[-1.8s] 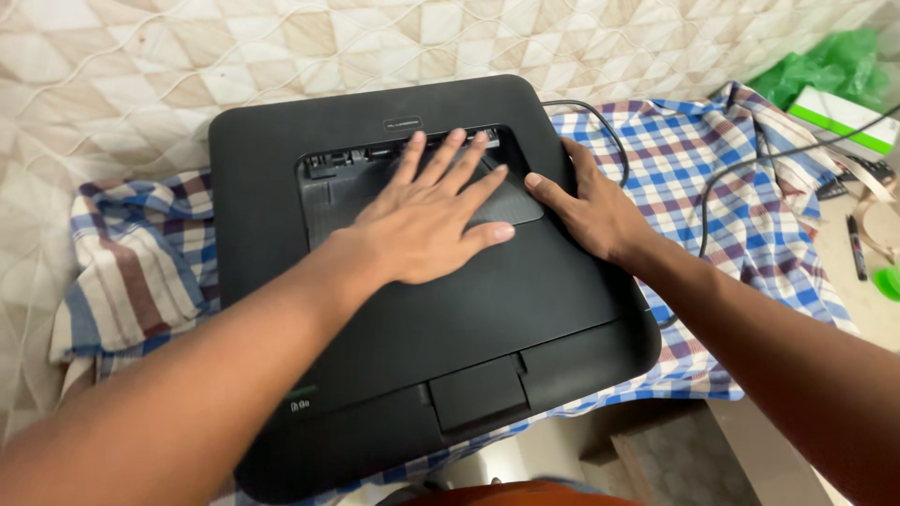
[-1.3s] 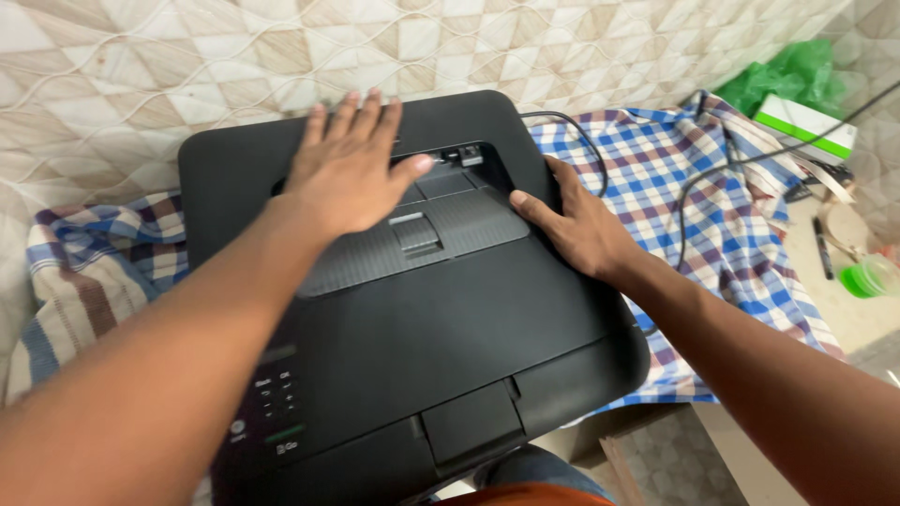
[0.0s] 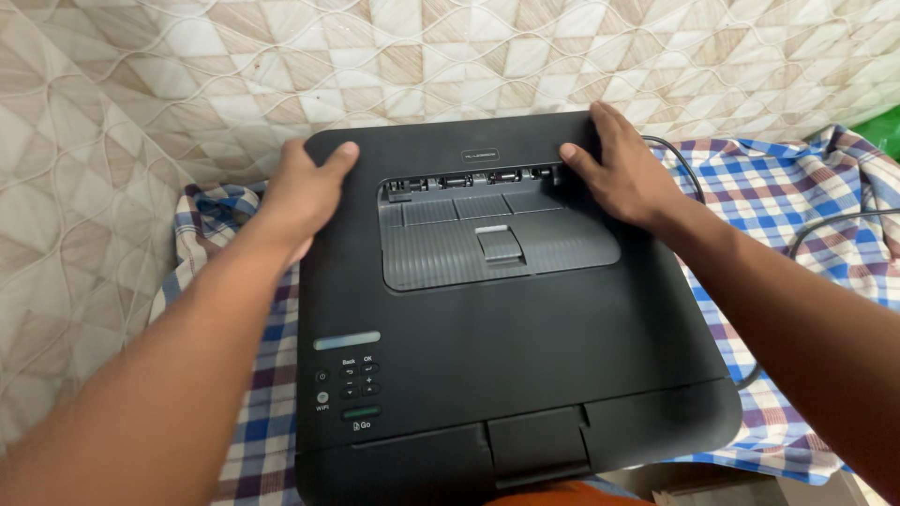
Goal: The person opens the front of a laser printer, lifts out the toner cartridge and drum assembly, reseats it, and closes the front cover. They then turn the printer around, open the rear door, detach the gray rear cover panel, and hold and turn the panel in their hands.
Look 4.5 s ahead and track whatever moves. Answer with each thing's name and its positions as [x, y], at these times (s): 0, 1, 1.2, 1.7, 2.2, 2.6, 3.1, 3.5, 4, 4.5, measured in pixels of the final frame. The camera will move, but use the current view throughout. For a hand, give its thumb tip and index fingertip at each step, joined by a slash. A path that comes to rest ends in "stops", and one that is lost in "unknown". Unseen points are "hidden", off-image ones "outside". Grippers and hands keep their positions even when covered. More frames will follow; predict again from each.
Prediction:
black laser printer: [506, 298] [506, 298] [506, 298] [506, 298] [486, 285] [479, 297] [468, 304] [451, 313] [446, 316] [478, 328]
left hand: [350, 145]/[318, 146] [300, 289]/[343, 304] [294, 178]/[348, 202] [358, 238]/[315, 181] [318, 335]/[277, 279] [232, 415]/[268, 374] [237, 490]/[238, 446] [263, 505]/[258, 467] [265, 493]/[267, 460] outside/[245, 472]
right hand: [560, 147]/[596, 103] [663, 283]/[624, 303] [660, 185]/[615, 211] [568, 199]/[598, 126] [554, 181]/[570, 99] [547, 170]/[569, 99] [589, 99]/[542, 125] [553, 170]/[535, 187] [545, 188]/[533, 195] [535, 145]/[510, 162]

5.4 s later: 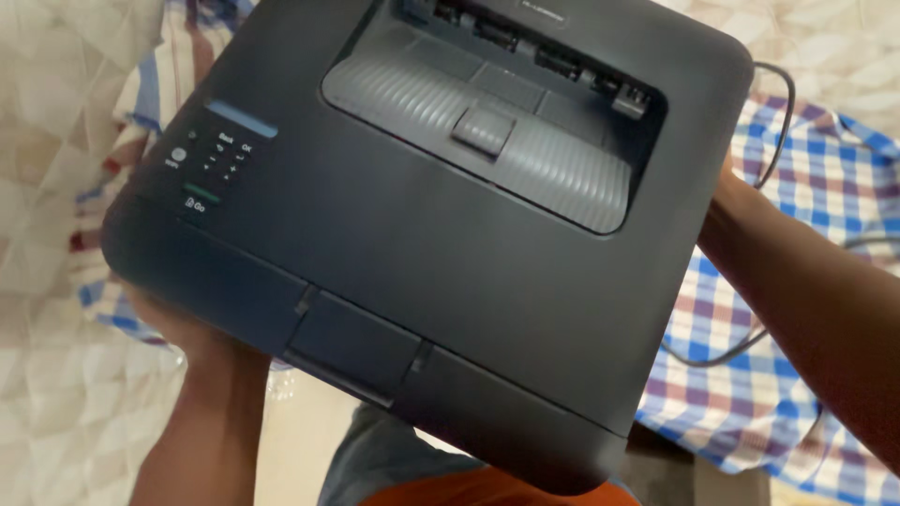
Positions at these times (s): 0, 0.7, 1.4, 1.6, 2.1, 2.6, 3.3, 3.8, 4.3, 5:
black laser printer: [443, 197] [418, 157] [448, 140] [453, 136] [452, 127] [462, 120] [461, 100] [480, 98] [473, 91] [450, 83]
left hand: [145, 226]/[178, 181] outside outside outside outside outside outside [519, 48]/outside [525, 55]/outside [475, 27]/outside
right hand: [646, 55]/[609, 65] [706, 212]/[671, 205] [660, 306]/[636, 288] [656, 307]/[633, 289] [654, 300]/[633, 284] [681, 299]/[644, 282] [657, 124]/[712, 63] [693, 112]/[690, 90] [712, 116]/[681, 91] [710, 118]/[675, 107]

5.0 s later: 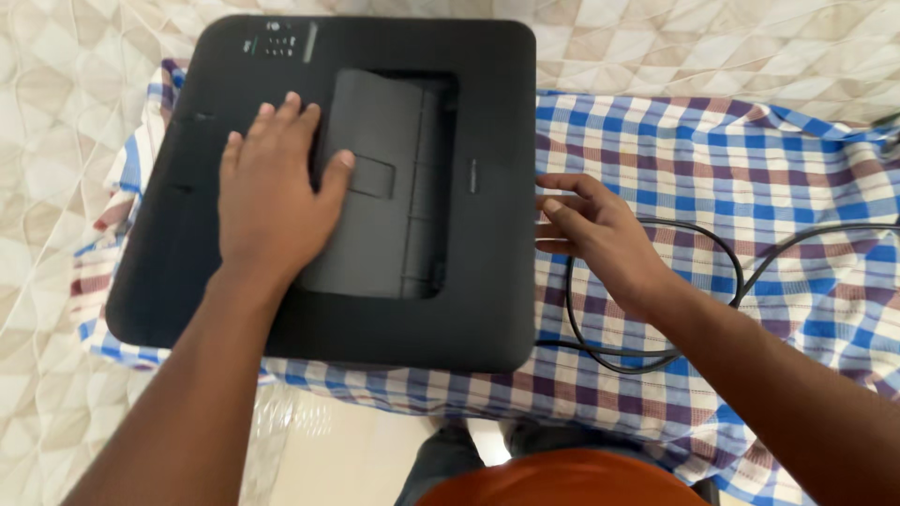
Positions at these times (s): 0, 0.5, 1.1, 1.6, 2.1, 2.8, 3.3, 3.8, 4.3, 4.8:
black laser printer: [345, 190] [345, 190] [345, 190] [345, 190] [345, 190] [345, 190] [345, 190] [356, 182] [367, 193] [371, 198]
left hand: [342, 158]/[307, 109] [337, 151]/[317, 103] [332, 154]/[314, 110] [333, 153]/[315, 110] [336, 149]/[318, 106] [339, 146]/[320, 103] [337, 148]/[319, 105] [177, 210]/[141, 194] [99, 307]/[163, 261] [124, 312]/[157, 267]
right hand: [552, 198]/[540, 184] [550, 204]/[530, 199] [526, 213]/[507, 212] [522, 182]/[499, 197] [518, 177]/[495, 184] [515, 193]/[502, 190] [514, 193]/[503, 192] [542, 114]/[533, 111] [513, 20]/[495, 45] [493, 16]/[492, 44]

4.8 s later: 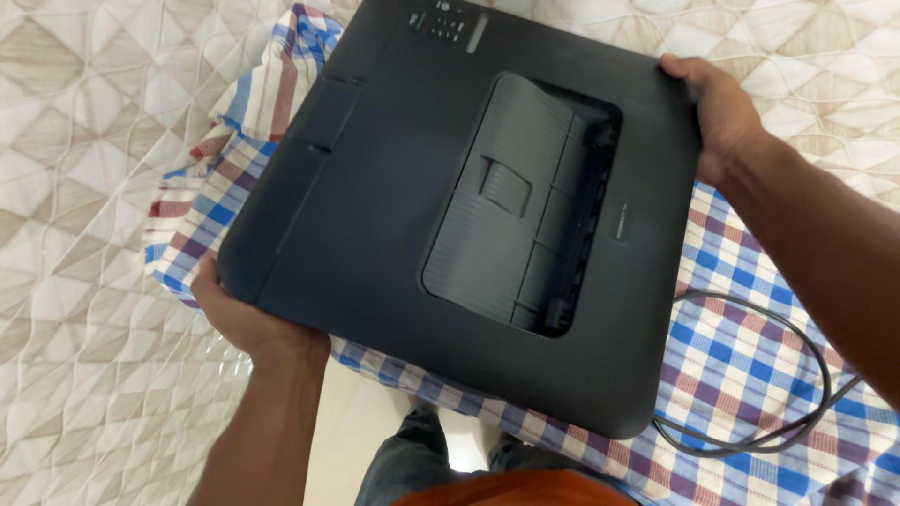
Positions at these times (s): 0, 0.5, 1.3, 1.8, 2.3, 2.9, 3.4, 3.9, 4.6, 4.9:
black laser printer: [475, 204] [458, 230] [398, 253] [412, 233] [454, 196] [476, 181] [487, 201] [492, 199] [485, 205] [474, 212]
left hand: [209, 257]/[250, 219] [167, 231]/[227, 187] [158, 33]/[246, 44] outside/[370, 13] outside outside outside [331, 151]/[322, 103] [319, 155]/[310, 147] [327, 155]/[310, 114]
right hand: [672, 55]/[646, 81] [697, 88]/[662, 95] [759, 326]/[712, 284] [681, 453]/[661, 409] [687, 440]/[673, 392] [704, 425]/[684, 384] [660, 404]/[654, 390] [606, 382]/[609, 361] [713, 342]/[685, 307] [648, 328]/[694, 279]

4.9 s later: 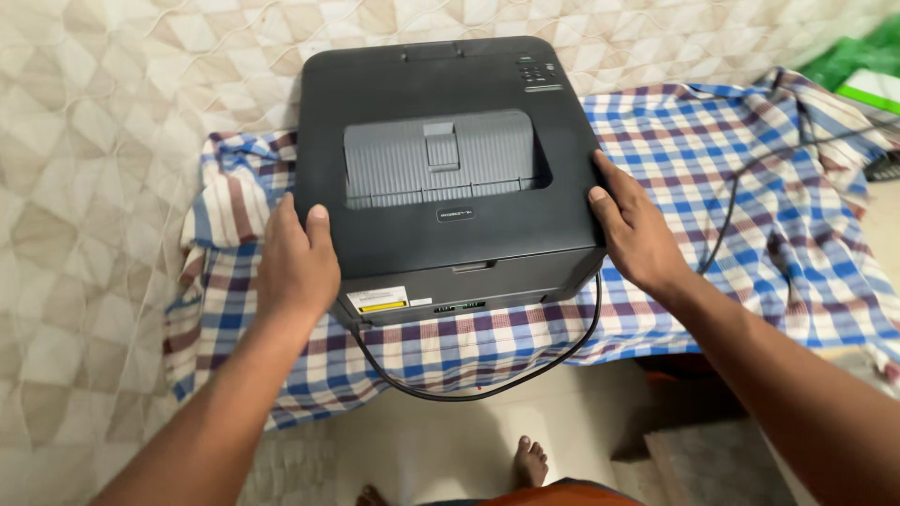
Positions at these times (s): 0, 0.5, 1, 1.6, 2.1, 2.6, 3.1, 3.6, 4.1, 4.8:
black laser printer: [447, 183] [417, 202] [469, 217] [475, 299] stops
left hand: [319, 204]/[286, 189] [327, 206]/[296, 184] [331, 220]/[295, 190] [408, 278]/[355, 201] [454, 262]/[360, 208] [462, 252]/[368, 203] [459, 254]/[389, 194] [384, 307]/[324, 279] [399, 282]/[444, 284] [389, 291]/[452, 281]
right hand: [593, 189]/[598, 153] [592, 188]/[602, 151] [588, 206]/[599, 157] [560, 262]/[584, 168] [560, 272]/[582, 175] [515, 268]/[591, 169] [490, 242]/[584, 164] [543, 277]/[568, 177] stops

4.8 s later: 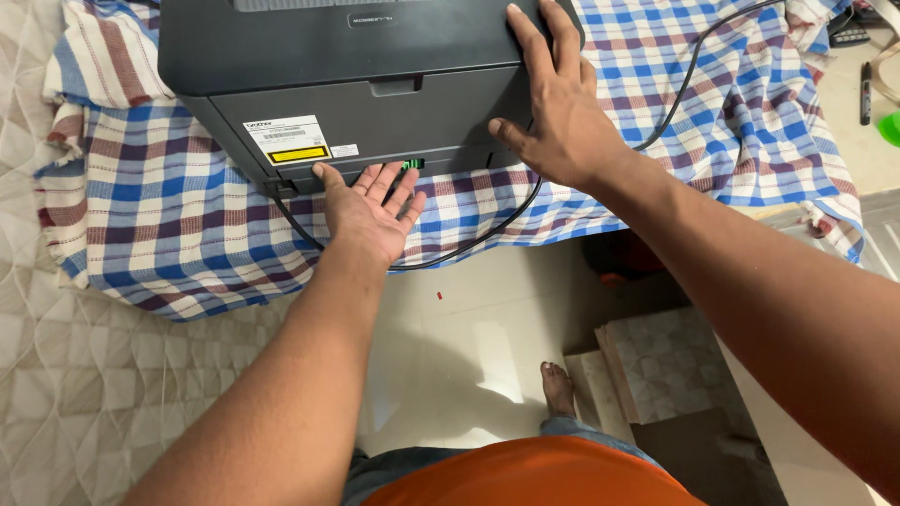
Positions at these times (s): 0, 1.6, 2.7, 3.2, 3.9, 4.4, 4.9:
gray ribbed printer tray: [399, 164] [389, 170] [404, 181] [405, 183] [402, 189] [412, 201] [410, 204]
right hand: [480, 122]/outside [425, 79]/[366, 133] [537, 152]/[482, 173] [520, 163]/[495, 170] [509, 162]/[489, 164] [526, 189]/[507, 189] [517, 177]/[504, 183]

